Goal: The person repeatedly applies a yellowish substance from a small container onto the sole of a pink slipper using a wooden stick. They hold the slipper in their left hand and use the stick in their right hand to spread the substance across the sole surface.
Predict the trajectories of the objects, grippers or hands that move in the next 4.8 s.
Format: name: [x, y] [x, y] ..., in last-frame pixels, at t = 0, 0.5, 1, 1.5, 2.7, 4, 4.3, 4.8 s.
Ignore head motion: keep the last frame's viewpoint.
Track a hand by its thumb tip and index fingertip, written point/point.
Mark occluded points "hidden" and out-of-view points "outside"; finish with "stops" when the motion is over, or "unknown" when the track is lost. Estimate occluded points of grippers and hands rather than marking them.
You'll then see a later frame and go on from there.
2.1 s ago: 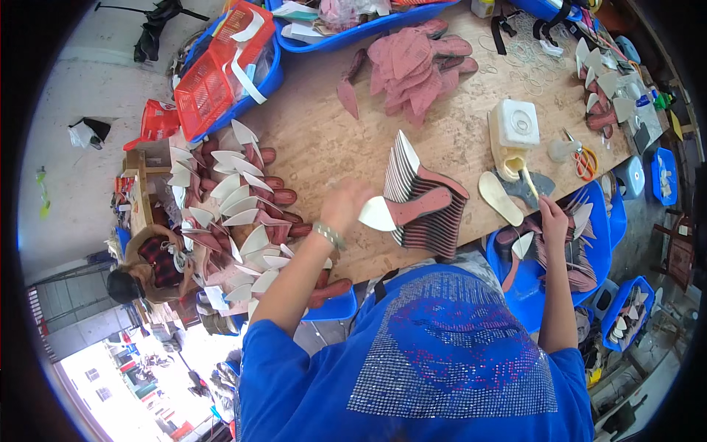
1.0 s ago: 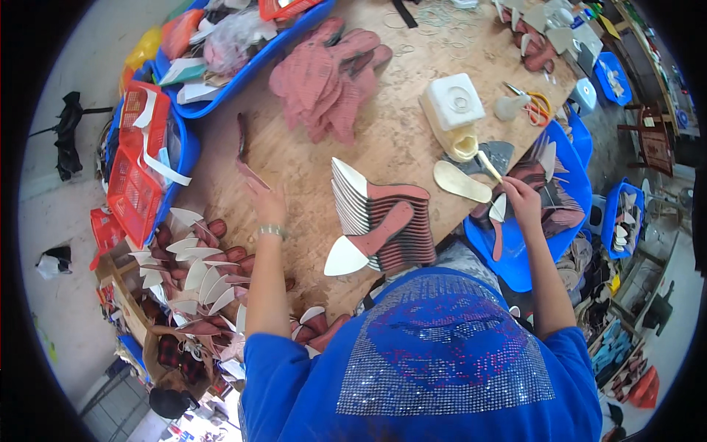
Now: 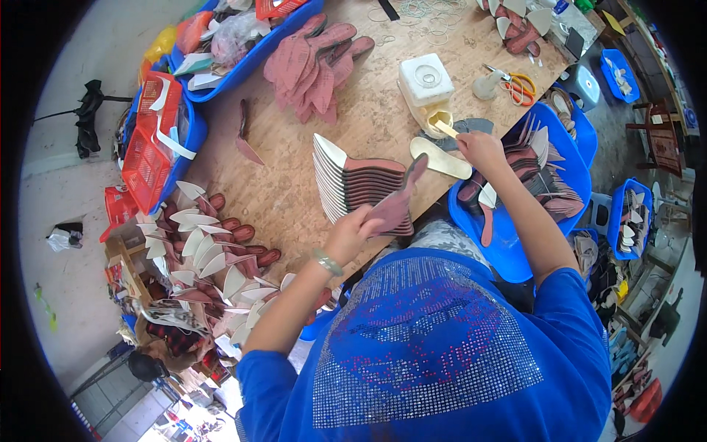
glue brush with pale wooden handle: [450, 131] [447, 174] [449, 165] [432, 165] [448, 122] [451, 154] [426, 157] [412, 185]
pink insole with white toe: [398, 201] [405, 183] [402, 182] [409, 184] [412, 181] stops
left hand: [379, 222]/[379, 217] [393, 201]/[401, 202] [390, 201]/[394, 204] [393, 202]/[390, 202] [396, 194]/[388, 201] [386, 199]/[393, 205] stops
right hand: [460, 142]/[462, 142] [468, 186]/[464, 183] [462, 175]/[461, 172] [447, 176]/[446, 171] [459, 130]/[462, 131] [461, 161]/[460, 159] [439, 164]/[438, 162] [428, 192]/[427, 189]

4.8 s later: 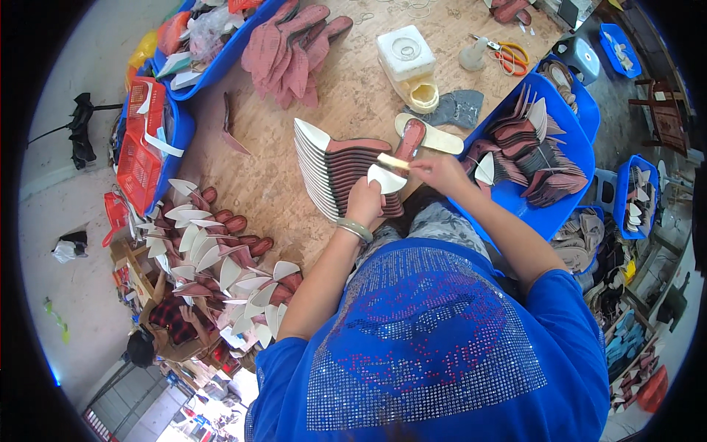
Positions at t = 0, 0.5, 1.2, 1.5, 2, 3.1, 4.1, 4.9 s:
glue brush with pale wooden handle: [398, 164] [441, 140] [421, 106] [380, 166] [381, 132] [449, 131] [438, 103] [422, 150]
pink insole with white toe: [400, 159] [396, 165] [377, 153] [347, 147] [219, 134] [231, 126] stops
pink insole with white toe: [339, 144] [339, 144] [339, 144] [339, 144] [339, 144] [341, 145] [381, 164] [380, 167]
left hand: [375, 182]/[383, 189] [372, 185]/[379, 190] [347, 182]/[358, 182] [331, 177]/[342, 178] [233, 155]/[231, 159] [316, 161]/[324, 131] [361, 170]/[370, 172] [367, 190]/[376, 188]
right hand: [414, 170]/[414, 167] [452, 150]/[452, 146] [440, 126]/[438, 118] [404, 176]/[400, 171] [411, 139]/[400, 139] [469, 145]/[461, 142] [449, 114]/[454, 117] [440, 162]/[440, 157]

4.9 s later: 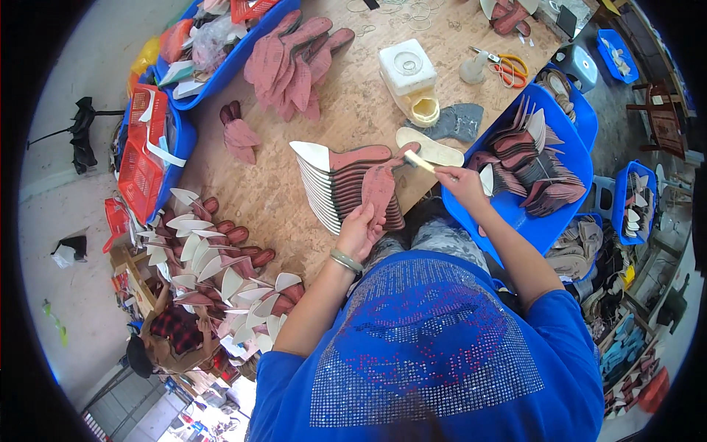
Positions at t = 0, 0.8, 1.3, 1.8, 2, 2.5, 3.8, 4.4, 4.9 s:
glue brush with pale wooden handle: [423, 164] [386, 177] [436, 155] [432, 108] [431, 112] [410, 190] [382, 180] [424, 151] [394, 193]
pink insole with white toe: [382, 181] [385, 184] [382, 179] [385, 176] [385, 178] [385, 176] [389, 177] [386, 179] [334, 169]
left hand: [369, 203]/[378, 201] [369, 202]/[369, 200] [379, 206]/[351, 177] [364, 193]/[371, 203] [366, 196]/[373, 203] [362, 194]/[370, 200] [368, 199]/[376, 206] [366, 196]/[373, 201] [325, 198]/[333, 204]
right hand: [441, 175]/[440, 171] [410, 184]/[410, 177] [445, 164]/[446, 163] [443, 117]/[447, 119] [445, 120]/[450, 123] [433, 196]/[431, 190] [401, 184]/[398, 180] [439, 164]/[438, 158] [423, 197]/[414, 198]

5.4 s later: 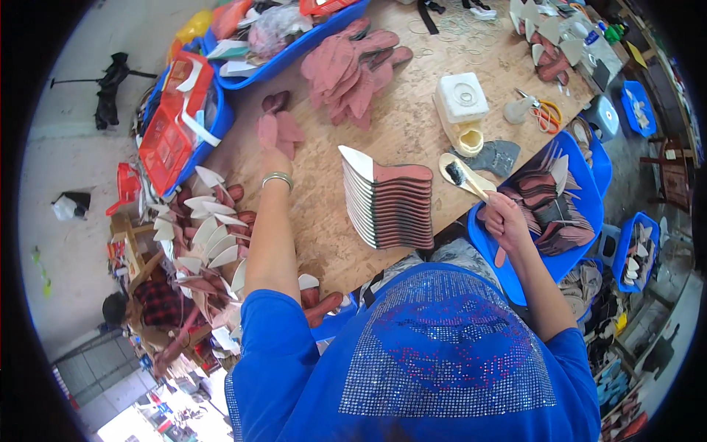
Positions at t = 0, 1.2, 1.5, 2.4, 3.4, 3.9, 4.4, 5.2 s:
glue brush with pale wooden handle: [472, 182] [480, 140] [488, 161] [468, 174] [473, 194] [483, 153] [486, 151] [476, 179]
pink insole with white toe: [268, 127] [273, 109] stops
pink insole with white toe: [383, 171] [416, 187] [430, 201] [430, 201] [433, 198] [435, 192] [437, 201] [435, 204]
left hand: [275, 147]/[267, 144] [391, 187]/[389, 189] [415, 216]/[421, 216] [409, 215]/[412, 208] [426, 216]/[414, 202] [417, 210]/[411, 222] [414, 217]/[419, 225] [413, 218]/[417, 225]
right hand: [494, 199]/[483, 194] [491, 151]/[493, 153] [500, 171]/[501, 172] [477, 185]/[477, 182] [482, 209]/[481, 204] [495, 166]/[493, 164] [495, 164]/[497, 167] [486, 188]/[485, 185]

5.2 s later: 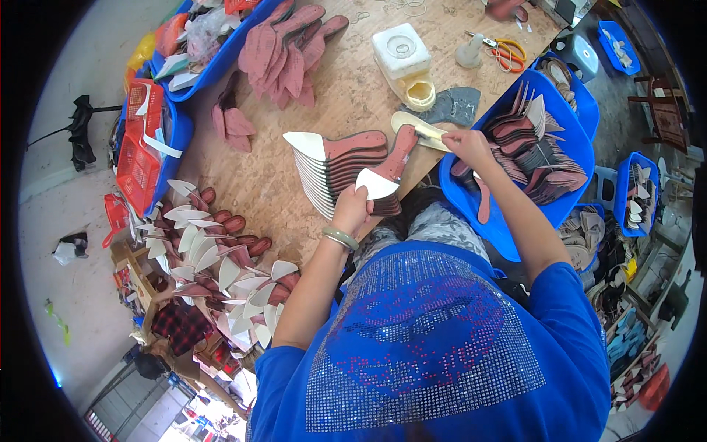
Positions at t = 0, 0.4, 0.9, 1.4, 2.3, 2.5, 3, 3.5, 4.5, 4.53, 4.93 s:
glue brush with pale wooden handle: [432, 133] [409, 148] [390, 164] [425, 137] [410, 152] [421, 156] [433, 132] [427, 94] [429, 95] [428, 94] [442, 114]
pink insole with white toe: [389, 168] [390, 167] [391, 165] [383, 167] [225, 117] [237, 118] stops
pink insole with white toe: [335, 146] [335, 146] [335, 146] [335, 146] [335, 146] [335, 146] [340, 140] [344, 131] [345, 126] [345, 129] [399, 171]
left hand: [367, 188]/[373, 194] [369, 188]/[375, 194] [369, 189]/[376, 194] [361, 189]/[368, 192] [235, 149]/[223, 145] [243, 153]/[227, 142] [302, 133]/[310, 119] [317, 151]/[313, 137] [327, 150]/[321, 148] [327, 148]/[321, 147] [381, 187]/[392, 188]
right hand: [445, 140]/[445, 137] [426, 155]/[425, 152] [411, 169]/[409, 165] [441, 150]/[439, 145] [434, 160]/[426, 159] [447, 166]/[439, 164] [455, 141]/[451, 139] [439, 100]/[443, 103] [443, 104]/[447, 106] [443, 104]/[447, 106] [458, 124]/[457, 119]

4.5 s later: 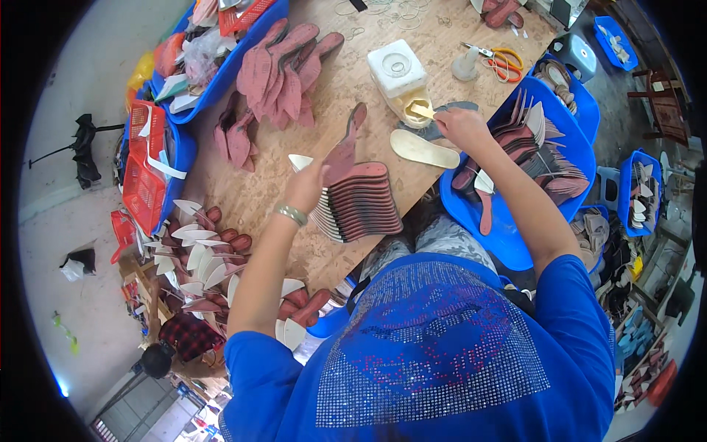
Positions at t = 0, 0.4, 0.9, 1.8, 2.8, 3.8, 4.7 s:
glue brush with pale wooden handle: [425, 112] [440, 131] [414, 179] [390, 180] [421, 109] [428, 146] [394, 180]
pink insole with white toe: [344, 151] [398, 191] [389, 190] [389, 189] [394, 187] stops
left hand: [328, 170]/[322, 168] [381, 207]/[392, 207] [372, 207]/[382, 205] [372, 199]/[373, 197] [381, 209]/[387, 214] [370, 206]/[375, 209] [374, 207]/[380, 211]
right hand: [440, 121]/[444, 122] [456, 140]/[455, 135] [436, 190]/[433, 185] [414, 189]/[412, 183] [432, 116]/[437, 118] [444, 152]/[443, 149] [413, 185]/[411, 180]

